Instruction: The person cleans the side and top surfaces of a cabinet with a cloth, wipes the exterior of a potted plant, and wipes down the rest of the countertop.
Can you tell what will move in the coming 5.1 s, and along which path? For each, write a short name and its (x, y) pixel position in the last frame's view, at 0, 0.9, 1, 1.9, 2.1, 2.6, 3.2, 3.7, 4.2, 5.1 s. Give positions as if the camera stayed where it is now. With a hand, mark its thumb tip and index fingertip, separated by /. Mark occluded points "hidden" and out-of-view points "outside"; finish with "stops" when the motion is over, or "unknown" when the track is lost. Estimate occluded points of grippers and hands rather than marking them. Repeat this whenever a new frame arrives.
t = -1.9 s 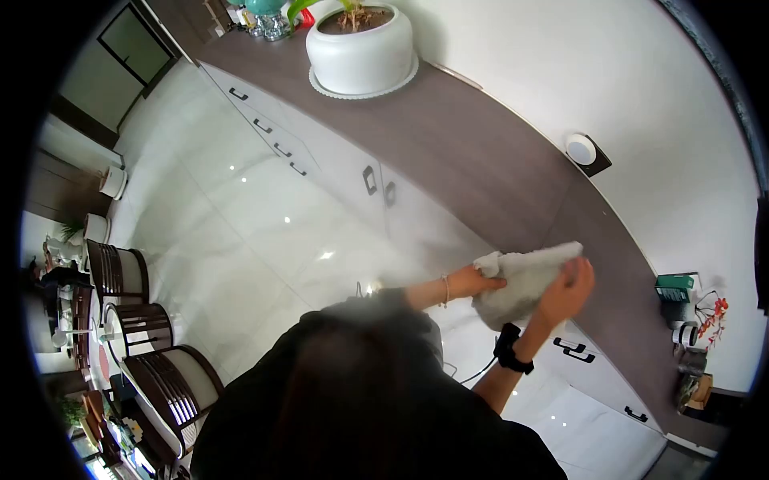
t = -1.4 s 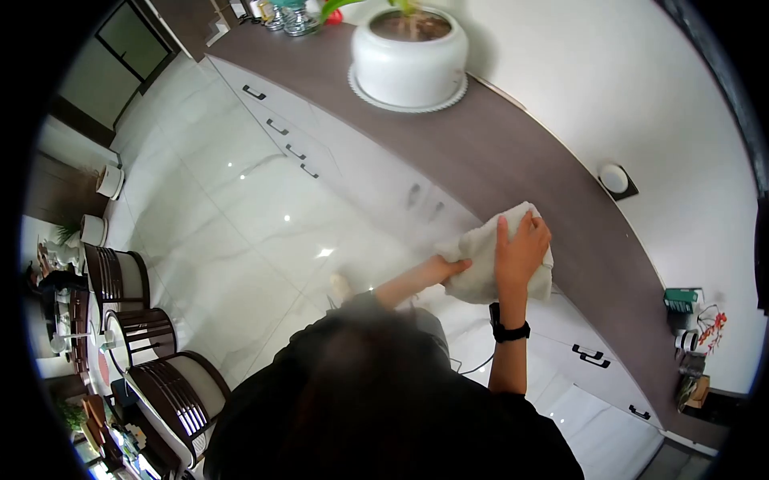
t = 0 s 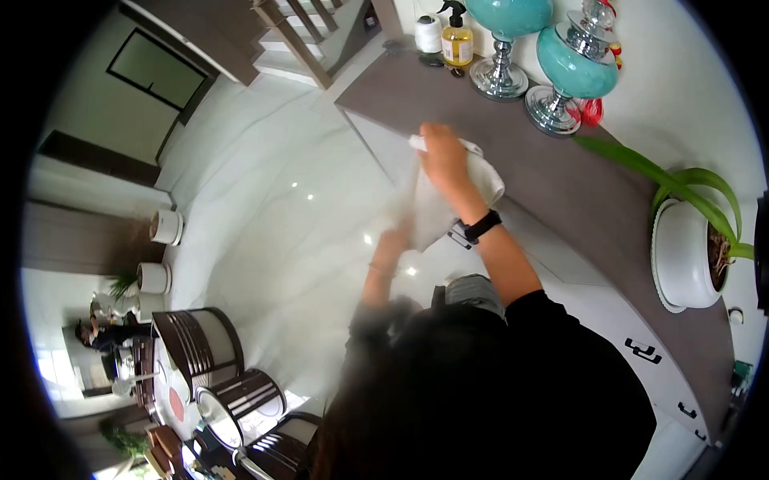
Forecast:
off-white cleaning cloth: (440, 198) (330, 149) (346, 166) (371, 158) (374, 167) (345, 141) (369, 170) (370, 148) (388, 161) (357, 153)
left hand: (409, 226)/(405, 217) (321, 150)/(332, 148) (335, 154)/(346, 154) (366, 142)/(372, 142) (368, 153)/(373, 147) (333, 108)/(338, 112) (362, 149)/(362, 154) (357, 115)/(362, 123) (373, 144)/(370, 145) (348, 128)/(351, 128)
right hand: (421, 147)/(425, 138) (338, 133)/(353, 126) (368, 164)/(382, 162) (398, 142)/(395, 149) (403, 155)/(398, 158) (380, 128)/(376, 134) (381, 159)/(387, 165) (413, 147)/(410, 149) (411, 162)/(413, 173) (378, 153)/(375, 150)

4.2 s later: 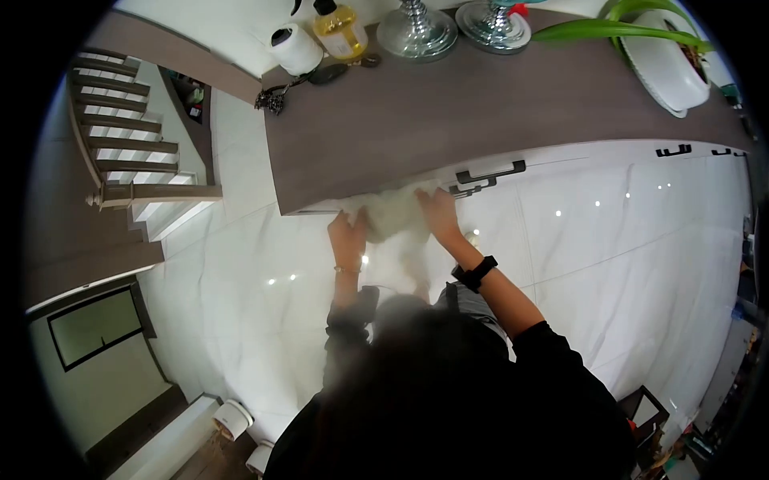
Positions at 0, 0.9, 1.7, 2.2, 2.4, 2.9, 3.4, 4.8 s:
off-white cleaning cloth: (393, 212) (355, 235) (520, 202) (548, 198) (513, 203) (441, 213) (377, 241) (593, 180)
left hand: (362, 212)/(357, 215) (328, 225)/(327, 221) (507, 185)/(500, 172) (506, 199)/(497, 186) (478, 208)/(466, 201) (396, 201)/(386, 192) (344, 243)/(349, 241) (564, 194)/(562, 191)
right hand: (415, 192)/(423, 198) (368, 213)/(359, 212) (517, 183)/(513, 187) (571, 166)/(572, 177) (540, 170)/(545, 177) (469, 176)/(476, 182) (373, 213)/(391, 212) (613, 133)/(613, 122)

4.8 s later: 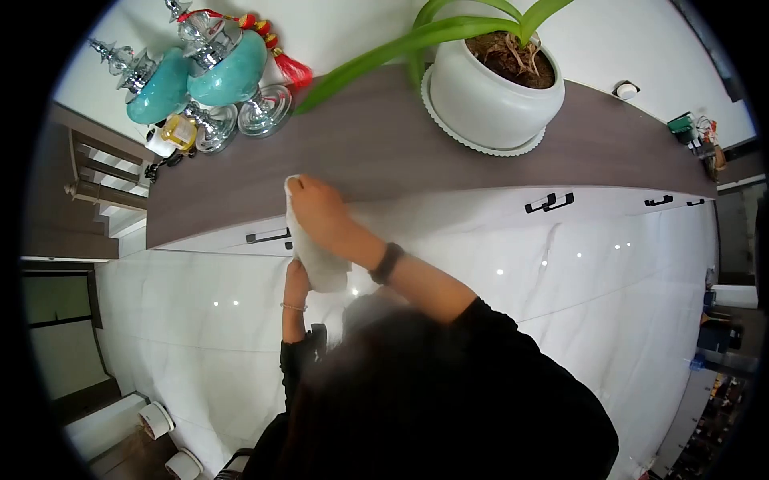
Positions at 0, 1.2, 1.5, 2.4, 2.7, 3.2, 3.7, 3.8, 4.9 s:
off-white cleaning cloth: (315, 246) (501, 166) (478, 139) (545, 145) (522, 158) (476, 156) (522, 140) (532, 150) (574, 107)
left hand: (309, 257)/(318, 254) (465, 117)/(460, 112) (438, 123)/(413, 107) (499, 120)/(492, 114) (482, 129)/(467, 117) (439, 105)/(429, 94) (481, 122)/(471, 104) (498, 141)/(488, 122) (576, 124)/(564, 105)
right hand: (295, 201)/(295, 190) (577, 145)/(582, 144) (522, 111)/(528, 97) (574, 119)/(575, 111) (551, 136)/(554, 131) (505, 145)/(515, 140) (560, 109)/(563, 102) (565, 107)/(568, 100) (554, 54)/(550, 50)

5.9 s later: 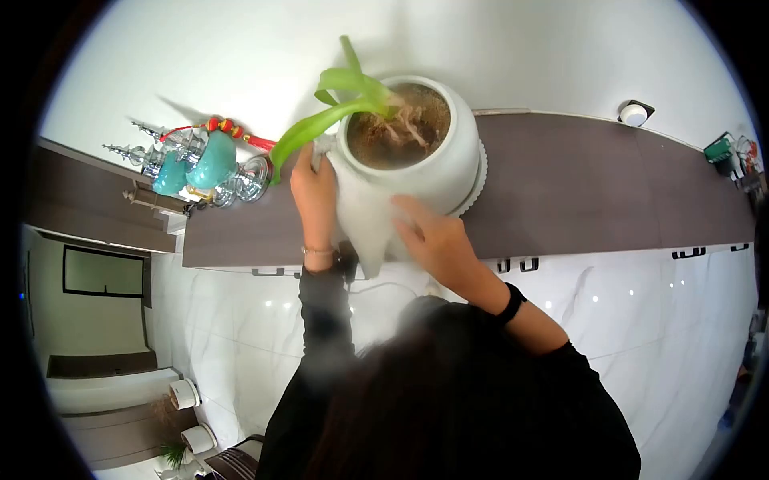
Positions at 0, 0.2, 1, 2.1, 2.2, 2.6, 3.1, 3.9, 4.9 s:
off-white cleaning cloth: (365, 211) (363, 227) (386, 230) (581, 269) (590, 271) (546, 194) (506, 156) (502, 156) (512, 207)
green plant in a round white pot: (407, 144) (407, 144) (407, 144) (407, 144) (407, 144) (407, 141) (405, 144) (404, 151) (417, 164)
left hand: (323, 157)/(319, 142) (338, 177)/(334, 167) (354, 211)/(350, 197) (545, 248)/(530, 239) (551, 259)/(537, 247) (468, 174)/(385, 166) (458, 177)/(357, 175) (457, 175)/(360, 173) (433, 209)/(351, 168)
right hand: (400, 226)/(398, 210) (385, 228)/(379, 211) (434, 172)/(435, 164) (630, 257)/(635, 241) (636, 241)/(645, 220) (561, 143)/(556, 118) (435, 77)/(429, 82) (439, 78)/(425, 84) (483, 112)/(468, 125)

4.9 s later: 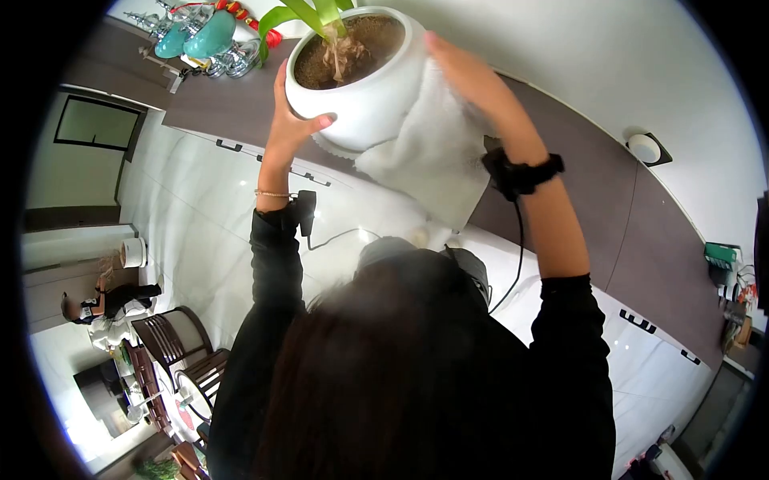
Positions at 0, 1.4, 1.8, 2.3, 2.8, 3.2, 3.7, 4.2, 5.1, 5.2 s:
off-white cleaning cloth: (435, 150) (436, 140) (449, 120) (463, 145) (429, 137) (416, 143) (408, 175) (369, 195) (377, 164) (360, 136)
green plant in a round white pot: (358, 77) (371, 69) (371, 69) (371, 69) (329, 79) (321, 87) (322, 104) (311, 116) (306, 87) (310, 81)
left hand: (336, 116)/(291, 63) (397, 148)/(392, 133) (423, 138)/(407, 125) (284, 108)/(279, 102) (298, 77)/(288, 53) (295, 80)/(280, 55) (280, 86)/(284, 57) (260, 83)/(282, 60) (265, 89)/(286, 69) (263, 83)/(286, 67)
right hand: (432, 42)/(429, 57) (437, 86)/(454, 61) (438, 36)/(435, 33) (462, 74)/(457, 68) (385, 28)/(407, 37) (387, 29)/(409, 39) (397, 60)/(426, 72) (370, 89)/(411, 80) (392, 32)/(412, 52) outside/(381, 10)

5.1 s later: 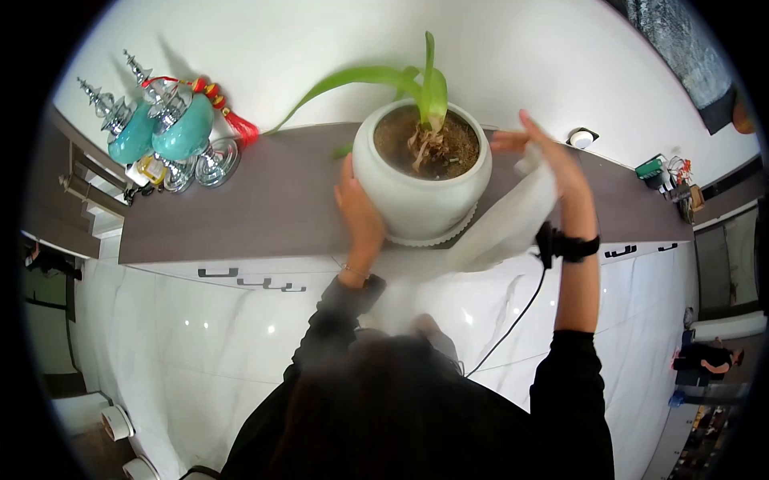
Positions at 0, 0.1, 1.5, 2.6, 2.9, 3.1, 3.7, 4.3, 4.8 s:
off-white cleaning cloth: (509, 218) (525, 198) (492, 171) (497, 191) (503, 181) (510, 182) (522, 219) (484, 281) (461, 273)
left hand: (354, 177)/(356, 155) (345, 170)/(348, 153) (344, 56)/(379, 60) (387, 192)/(352, 156) (357, 191)/(335, 168) (364, 192)/(341, 167) (410, 233)/(348, 177) (422, 228)/(351, 179) (418, 217)/(351, 161)
right hand: (515, 121)/(498, 132) (532, 97)/(504, 104) (511, 79)/(492, 51) (510, 116)/(501, 114) (522, 115)/(511, 110) (540, 111)/(533, 111) (537, 157)/(519, 155) (482, 224)/(471, 215) (454, 214)/(447, 220)

